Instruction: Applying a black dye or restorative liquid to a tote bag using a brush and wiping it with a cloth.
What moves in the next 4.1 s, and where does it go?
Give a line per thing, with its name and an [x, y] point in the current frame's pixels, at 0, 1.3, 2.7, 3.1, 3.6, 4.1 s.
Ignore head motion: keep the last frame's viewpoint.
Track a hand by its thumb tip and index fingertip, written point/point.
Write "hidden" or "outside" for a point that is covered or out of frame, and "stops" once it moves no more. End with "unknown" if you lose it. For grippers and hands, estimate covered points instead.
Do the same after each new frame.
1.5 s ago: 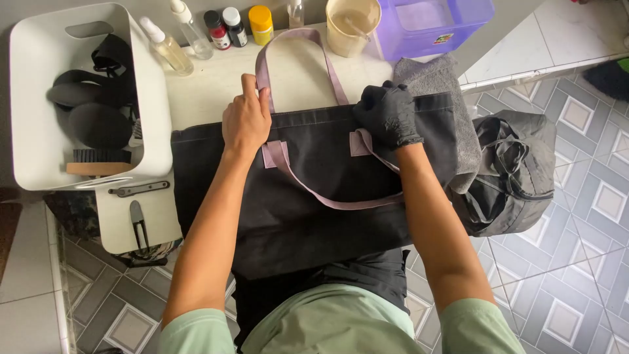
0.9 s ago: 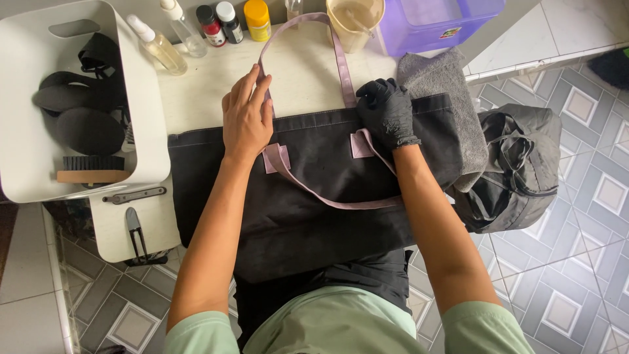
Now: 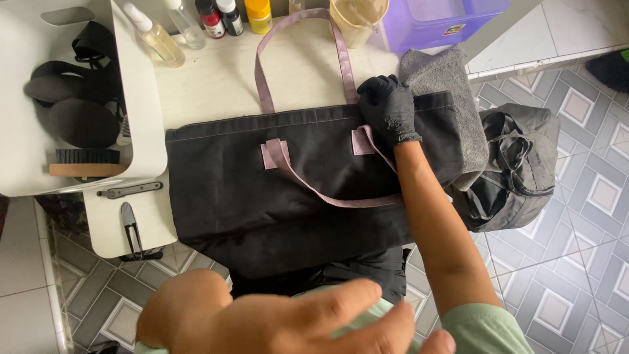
left hand: [385, 345]/[398, 323] [368, 157]/[366, 109] [353, 150]/[365, 129] [366, 153]/[359, 155] [333, 153]/[364, 130] [379, 145]/[374, 131]

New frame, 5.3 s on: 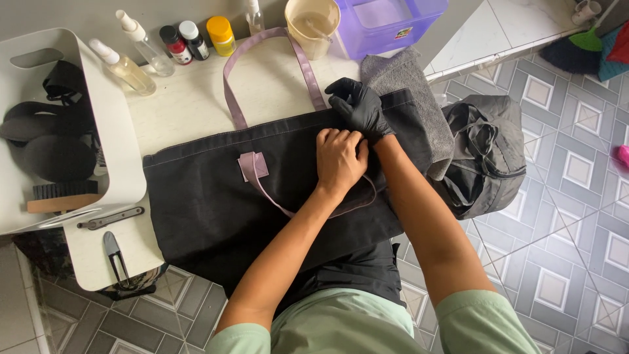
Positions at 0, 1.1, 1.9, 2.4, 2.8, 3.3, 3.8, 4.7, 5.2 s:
black tote bag with pink handles: [295, 192] [296, 192] [289, 196] [286, 198] stops
toothbrush: [323, 35] [323, 35] [323, 35] [329, 22] [343, 28] [323, 23] [326, 22] stops
left hand: [366, 142]/[360, 140] [335, 160]/[344, 147] [331, 158]/[335, 125] stops
right hand: [328, 99]/[327, 89] [320, 109]/[326, 64] [330, 66]/[342, 17] [338, 22]/[335, 10] [349, 28]/[348, 23] [328, 25]/[329, 23] [330, 21]/[327, 16] [332, 18]/[331, 15] [332, 30]/[332, 27]

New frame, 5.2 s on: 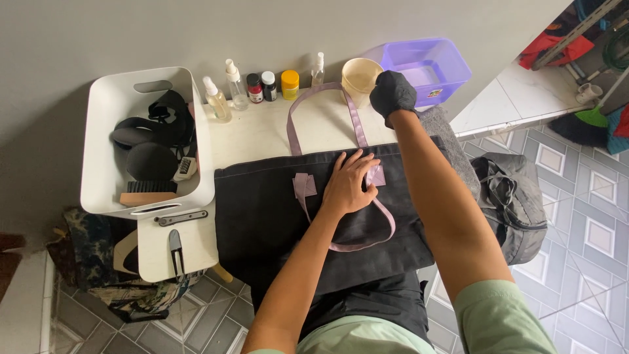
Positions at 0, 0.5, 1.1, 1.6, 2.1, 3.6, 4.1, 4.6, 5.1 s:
toothbrush: [374, 82] [370, 83] [399, 94] [419, 178] [433, 169] [393, 178] [433, 157] [387, 169] [428, 163]
right hand: [377, 88]/[376, 86] [375, 83]/[371, 82] [417, 110]/[411, 102] [429, 192]/[425, 177] [437, 188]/[436, 173] [399, 193]/[397, 182] [435, 174]/[435, 163] [397, 187]/[395, 178] [437, 179]/[436, 169]

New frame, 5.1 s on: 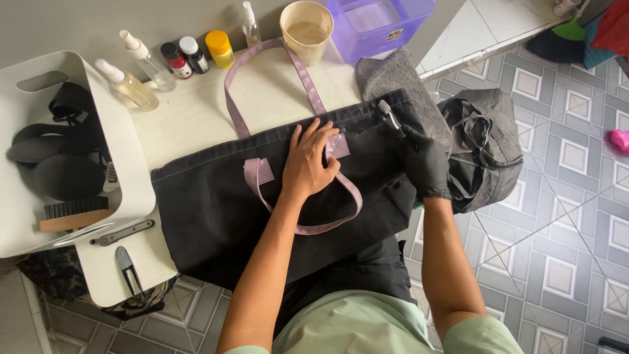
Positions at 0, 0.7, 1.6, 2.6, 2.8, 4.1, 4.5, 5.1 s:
black tote bag with pink handles: [289, 199] [290, 198] [291, 199] [302, 181] [308, 177] [308, 175] [305, 180] [297, 199]
toothbrush: [394, 120] [407, 121] [370, 128] [379, 140] [369, 144] [367, 140] [375, 132] [380, 134]
left hand: [332, 162]/[337, 133] [332, 162]/[338, 133] [332, 162]/[337, 135] [335, 151]/[337, 127] [338, 149]/[340, 127] [340, 147]/[340, 125] [341, 151]/[341, 128] [338, 142]/[339, 133]
right hand: [405, 137]/[404, 125] [416, 140]/[413, 130] [379, 136]/[376, 128] [393, 154]/[391, 141] [386, 162]/[380, 147] [383, 160]/[378, 140] [391, 148]/[385, 133] [396, 148]/[393, 138]

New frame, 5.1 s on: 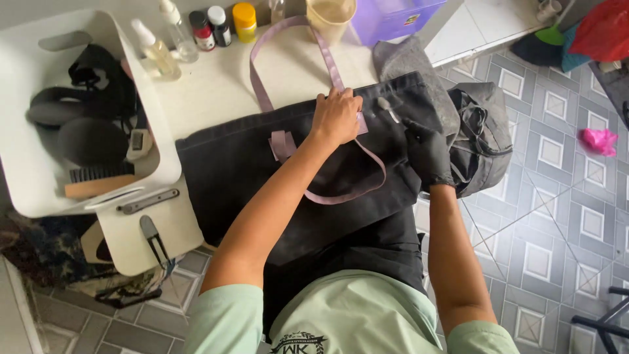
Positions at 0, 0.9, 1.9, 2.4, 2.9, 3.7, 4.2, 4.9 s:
black tote bag with pink handles: [313, 177] [321, 166] [319, 157] [317, 158] [315, 159] [308, 163] stops
toothbrush: [393, 115] [398, 118] [398, 98] [408, 116] [384, 128] [415, 101] [383, 113] [402, 104]
right hand: [408, 129]/[405, 119] [410, 134]/[405, 125] [403, 107]/[398, 96] [407, 138]/[411, 126] [392, 145]/[394, 132] [411, 122]/[410, 112] [393, 128]/[390, 118] [405, 116]/[405, 105]

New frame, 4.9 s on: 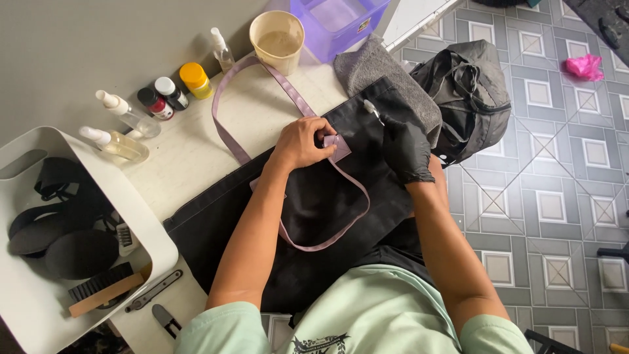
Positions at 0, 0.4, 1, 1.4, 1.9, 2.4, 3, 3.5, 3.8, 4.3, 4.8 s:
toothbrush: [377, 115] [365, 126] [370, 109] [357, 118] [383, 98] [362, 123] [379, 96] [290, 31] [282, 35] [368, 113] [373, 106]
right hand: [383, 126]/[381, 114] [374, 134]/[371, 122] [379, 122]/[376, 111] [369, 129]/[365, 120] [390, 113]/[385, 100] [371, 138]/[367, 124] [385, 109]/[381, 99] [304, 42]/[300, 42] [290, 38]/[297, 50] [381, 124]/[372, 114] [384, 121]/[380, 113]

